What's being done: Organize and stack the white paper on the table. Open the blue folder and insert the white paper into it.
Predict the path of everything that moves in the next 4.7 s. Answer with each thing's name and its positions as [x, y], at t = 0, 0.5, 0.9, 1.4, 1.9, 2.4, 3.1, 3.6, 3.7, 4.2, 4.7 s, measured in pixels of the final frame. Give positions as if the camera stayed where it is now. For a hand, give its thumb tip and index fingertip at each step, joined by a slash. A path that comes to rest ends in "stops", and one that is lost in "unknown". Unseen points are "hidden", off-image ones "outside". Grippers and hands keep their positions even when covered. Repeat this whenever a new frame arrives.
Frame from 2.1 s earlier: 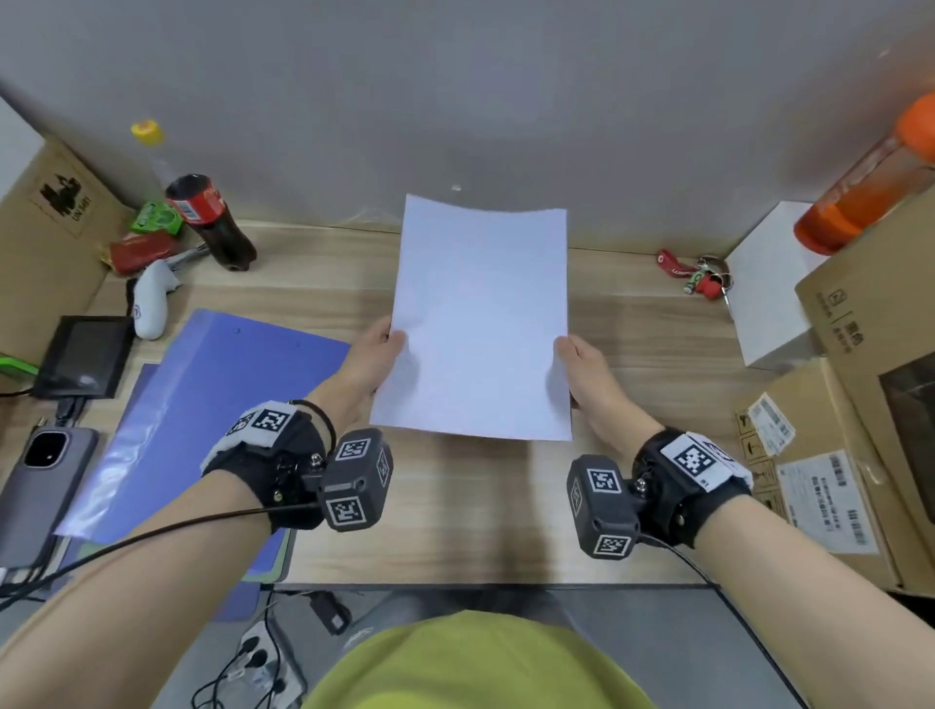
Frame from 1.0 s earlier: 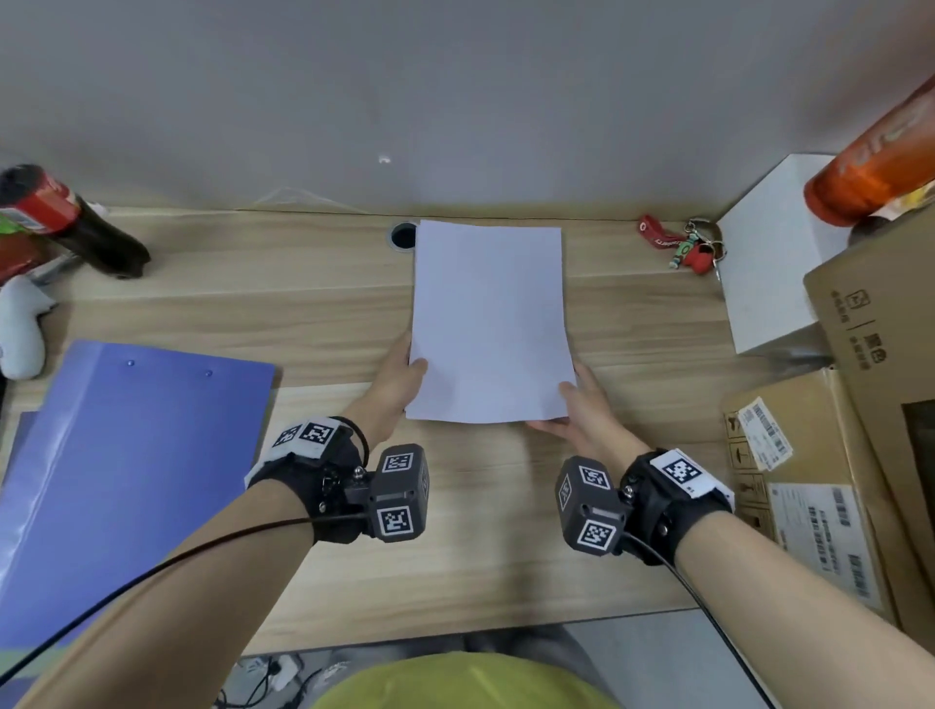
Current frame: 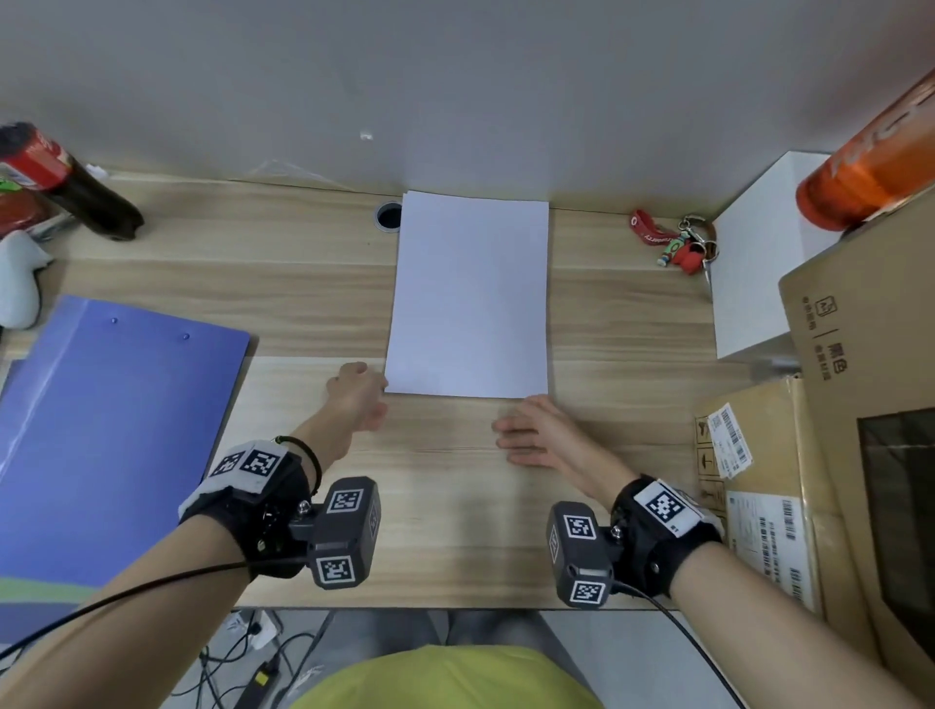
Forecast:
blue folder: [105, 439] [105, 439] [105, 439] [149, 438] [216, 440] [276, 410] [154, 394] [171, 410] [183, 409] [231, 413] [228, 411]
left hand: [382, 378]/[369, 364] [367, 414]/[368, 389] [189, 458]/[201, 441] [54, 468]/outside [127, 443]/[114, 427] [199, 429]/[194, 396] [43, 379]/[81, 309] outside [12, 435]/outside [142, 471]/[178, 426] [181, 432]/[202, 404]
right hand: [516, 404]/[514, 410] [489, 415]/[480, 418] [360, 452]/[349, 454] [216, 461]/[208, 463] [291, 462]/[275, 472] [325, 453]/[306, 404] [181, 376]/[135, 336] [301, 394]/[320, 321] [336, 399]/[346, 349] [409, 446]/[422, 389] [419, 450]/[410, 410]

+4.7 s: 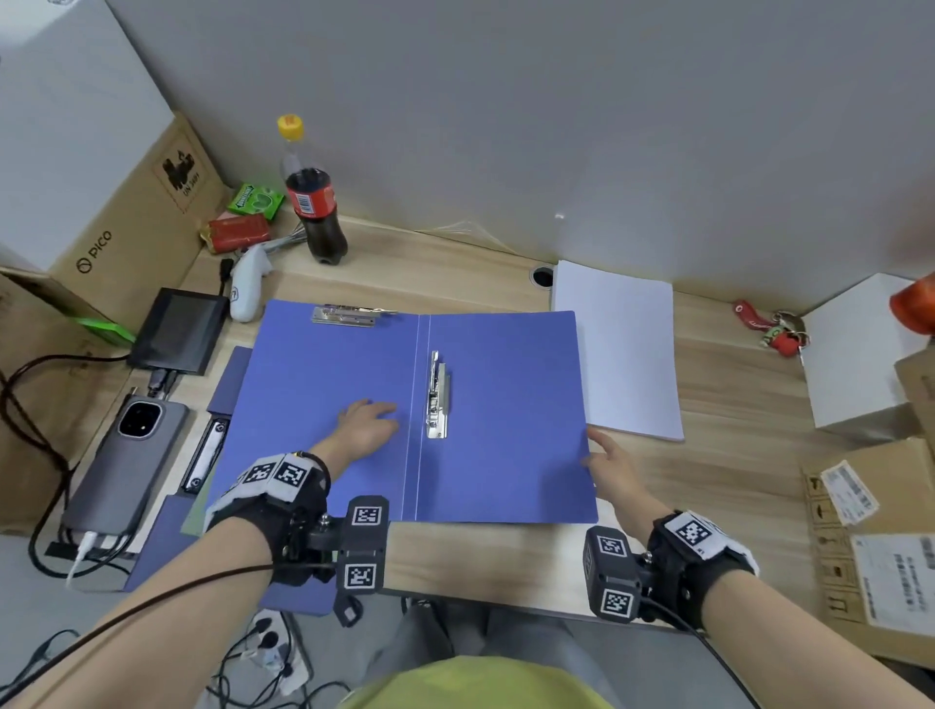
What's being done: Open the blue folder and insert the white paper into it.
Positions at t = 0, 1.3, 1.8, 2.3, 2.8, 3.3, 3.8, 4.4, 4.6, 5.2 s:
thick stack of white paper: [624, 348] [631, 347] [693, 379] [694, 382] [694, 382] [694, 382] [694, 382] [694, 382] [694, 382] [717, 381]
blue folder: [416, 414] [421, 403] [421, 403] [421, 403] [404, 417] [448, 395] [448, 390] [438, 391] [420, 387] [420, 387]
left hand: [390, 425]/[394, 405] [591, 327]/[592, 330] [655, 357]/[665, 361] [549, 341]/[550, 320] [403, 420]/[398, 401] [483, 419]/[494, 403] [484, 411]/[489, 391] [504, 388]/[502, 375] [569, 395]/[572, 393] [633, 416]/[639, 404]
right hand: [590, 466]/[577, 432] [693, 411]/[688, 398] [765, 442]/[758, 428] [701, 404]/[694, 397] [566, 470]/[556, 467] [630, 450]/[619, 439] [631, 479]/[617, 459] [641, 473]/[623, 462] [715, 464]/[703, 451] [775, 470]/[768, 450]

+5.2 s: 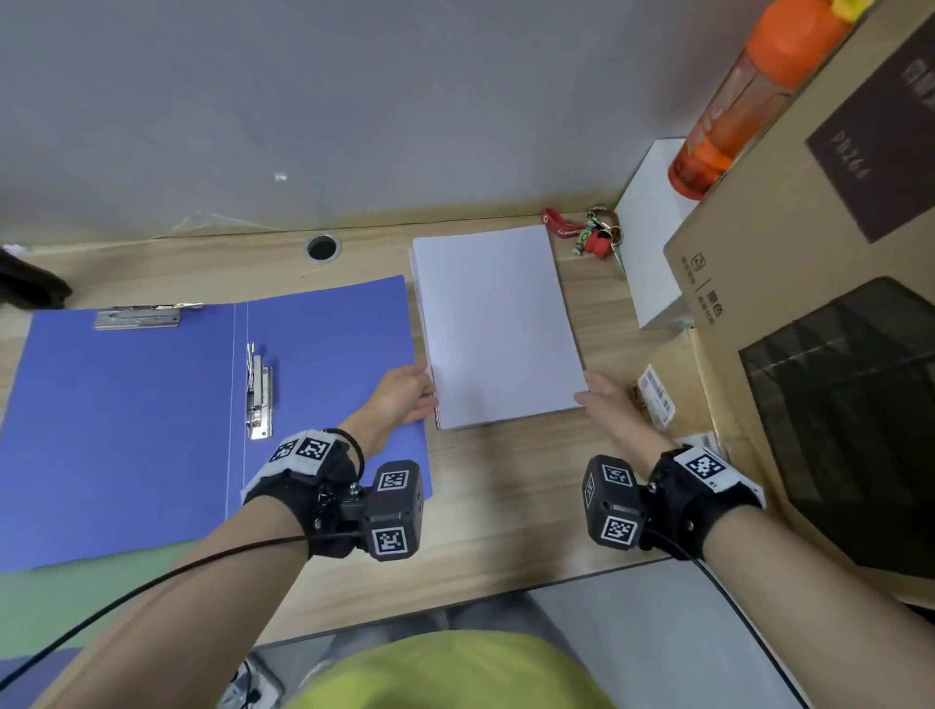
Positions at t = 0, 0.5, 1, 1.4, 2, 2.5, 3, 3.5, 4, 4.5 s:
thin sheaf of white paper: hidden hidden [499, 320] [502, 317] [498, 315] [389, 258] [291, 368] [315, 418] [362, 403] [344, 396]
left hand: [423, 386]/[428, 371] [431, 377]/[424, 367] [446, 357]/[440, 336] [452, 353]/[456, 346] [434, 362]/[419, 315] [303, 356]/[296, 305] [186, 418]/[186, 381] [214, 424]/[227, 390] [205, 409]/[216, 395] [230, 380]/[248, 361]
right hand: [580, 398]/[583, 374] [592, 389]/[588, 370] [578, 386]/[576, 373] [584, 385]/[579, 371] [569, 347]/[557, 361] [455, 345]/[448, 312] [357, 406]/[339, 397] [375, 440]/[363, 436] [420, 397]/[396, 390] [404, 382]/[403, 386]

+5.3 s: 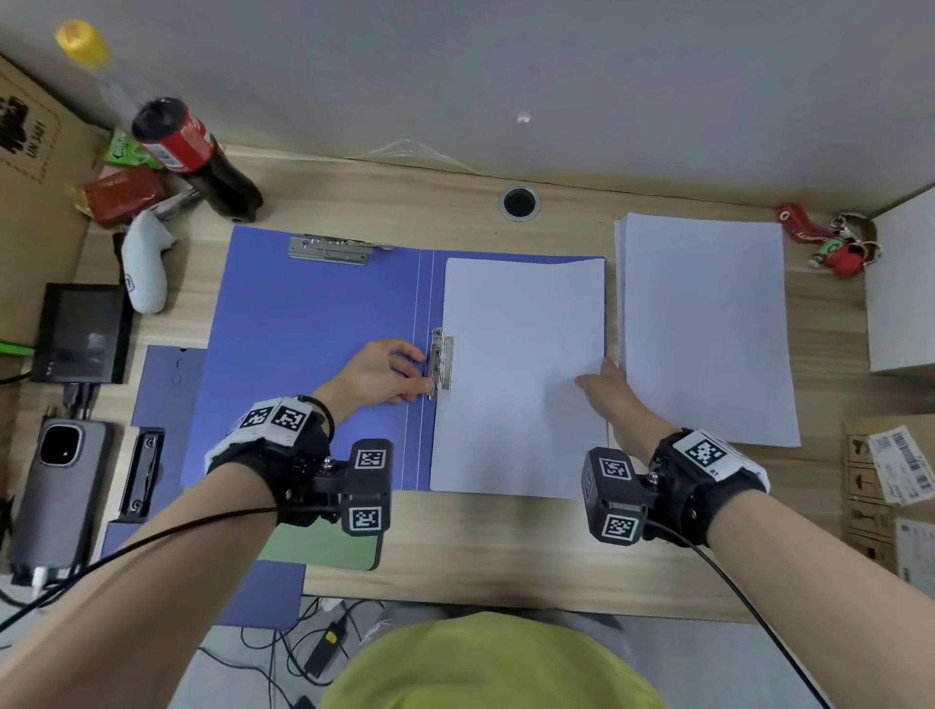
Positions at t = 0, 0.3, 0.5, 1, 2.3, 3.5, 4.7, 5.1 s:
thin sheaf of white paper: [522, 376] [522, 376] [522, 380] [500, 353] stops
thin sheaf of white paper: hidden hidden hidden hidden hidden [747, 338] [535, 263] [446, 373]
left hand: [433, 382]/[425, 363] [438, 392]/[427, 371] [437, 391]/[427, 373] [418, 411]/[419, 374] [623, 380]/[619, 368] [679, 363]/[686, 366] [396, 350]/[412, 304] [339, 367]/[364, 350]
right hand: [582, 380]/[607, 357] [576, 379]/[607, 359] [572, 384]/[610, 363] [573, 446]/[572, 415] [824, 433]/[808, 418] [807, 421]/[793, 401] [614, 348]/[604, 322] [539, 388]/[514, 361]

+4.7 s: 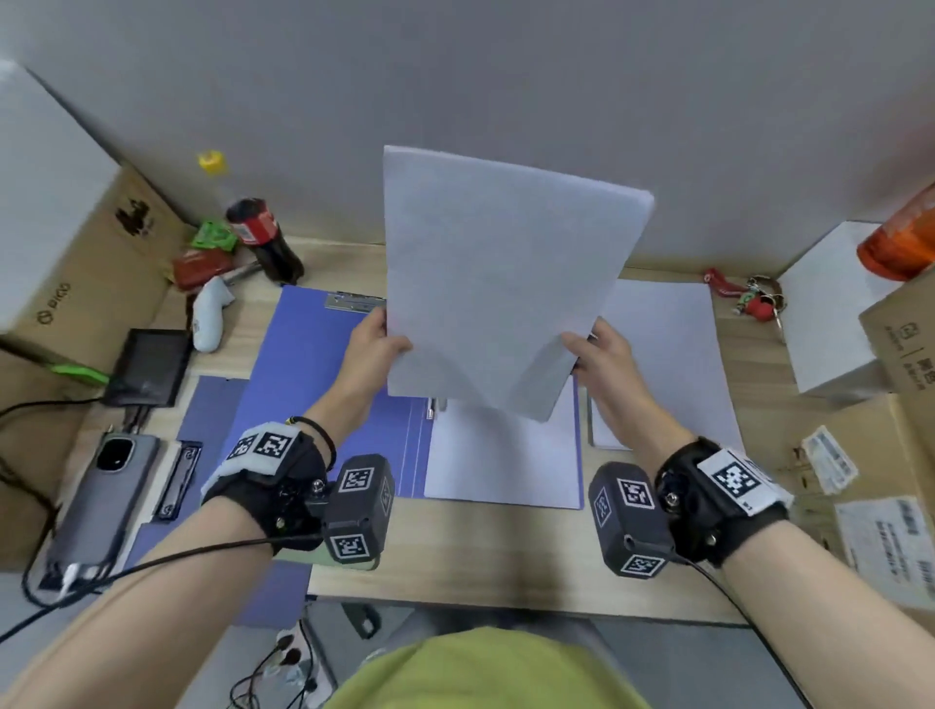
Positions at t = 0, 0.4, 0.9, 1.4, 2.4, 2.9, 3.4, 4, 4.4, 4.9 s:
blue folder: [402, 412] [402, 412] [381, 397] [430, 418] [428, 398] stops
thin sheaf of white paper: [503, 281] [427, 376] [440, 445] [372, 428] [340, 397] [325, 391] stops
left hand: [405, 347]/[417, 314] [360, 365]/[380, 355] [263, 388]/[246, 368] [270, 420]/[266, 392] [289, 373]/[298, 366] [281, 379]/[284, 372] [318, 322]/[324, 307] [372, 290]/[375, 298] [327, 306]/[331, 309] [310, 312]/[288, 308]
right hand: [562, 338]/[552, 317] [513, 381]/[494, 364] [520, 436]/[507, 424] [452, 418]/[440, 409] [418, 407]/[407, 407] [414, 380]/[398, 369] [459, 350]/[446, 346] [456, 365]/[456, 387] [457, 364]/[459, 387] [466, 365]/[457, 385]

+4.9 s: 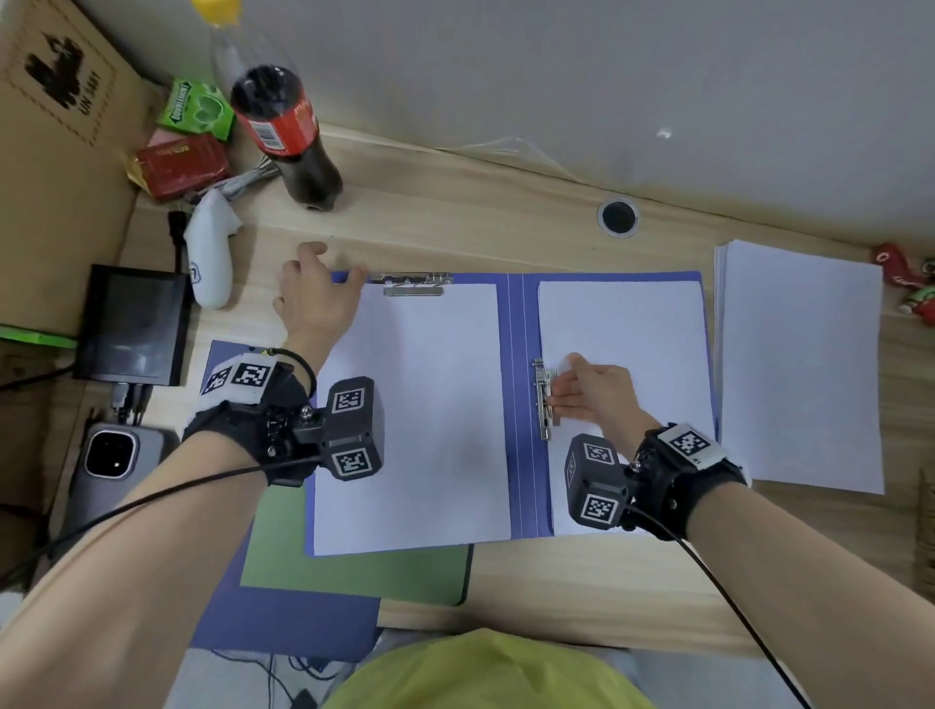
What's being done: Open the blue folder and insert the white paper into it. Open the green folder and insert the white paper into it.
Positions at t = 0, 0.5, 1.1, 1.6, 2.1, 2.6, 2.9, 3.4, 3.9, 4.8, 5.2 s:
blue folder: [523, 402] [523, 411] [581, 429] [632, 427] [632, 412] [657, 334] [654, 342] stops
green folder: [358, 570] [358, 570] [358, 570] [358, 570] [358, 570] [358, 570] [358, 570] [358, 570] [398, 469] [424, 552] [604, 579]
left hand: [359, 263]/[323, 249] [331, 336]/[332, 326] [590, 309]/[611, 318] [531, 409]/[543, 416] [554, 426]/[545, 400] [565, 347]/[554, 320] [534, 356]/[511, 311] [392, 450]/[334, 426] [350, 476]/[296, 441] [304, 478]/[321, 471] [639, 521]/[560, 404]
right hand: [568, 355]/[554, 382] [560, 384]/[554, 390] [611, 334]/[573, 308] [709, 505]/[694, 483] [708, 501]/[698, 478] [692, 480]/[695, 488] [670, 459]/[647, 440] [680, 450]/[652, 430] [606, 495]/[588, 486] [538, 512]/[500, 515] [668, 502]/[611, 493]

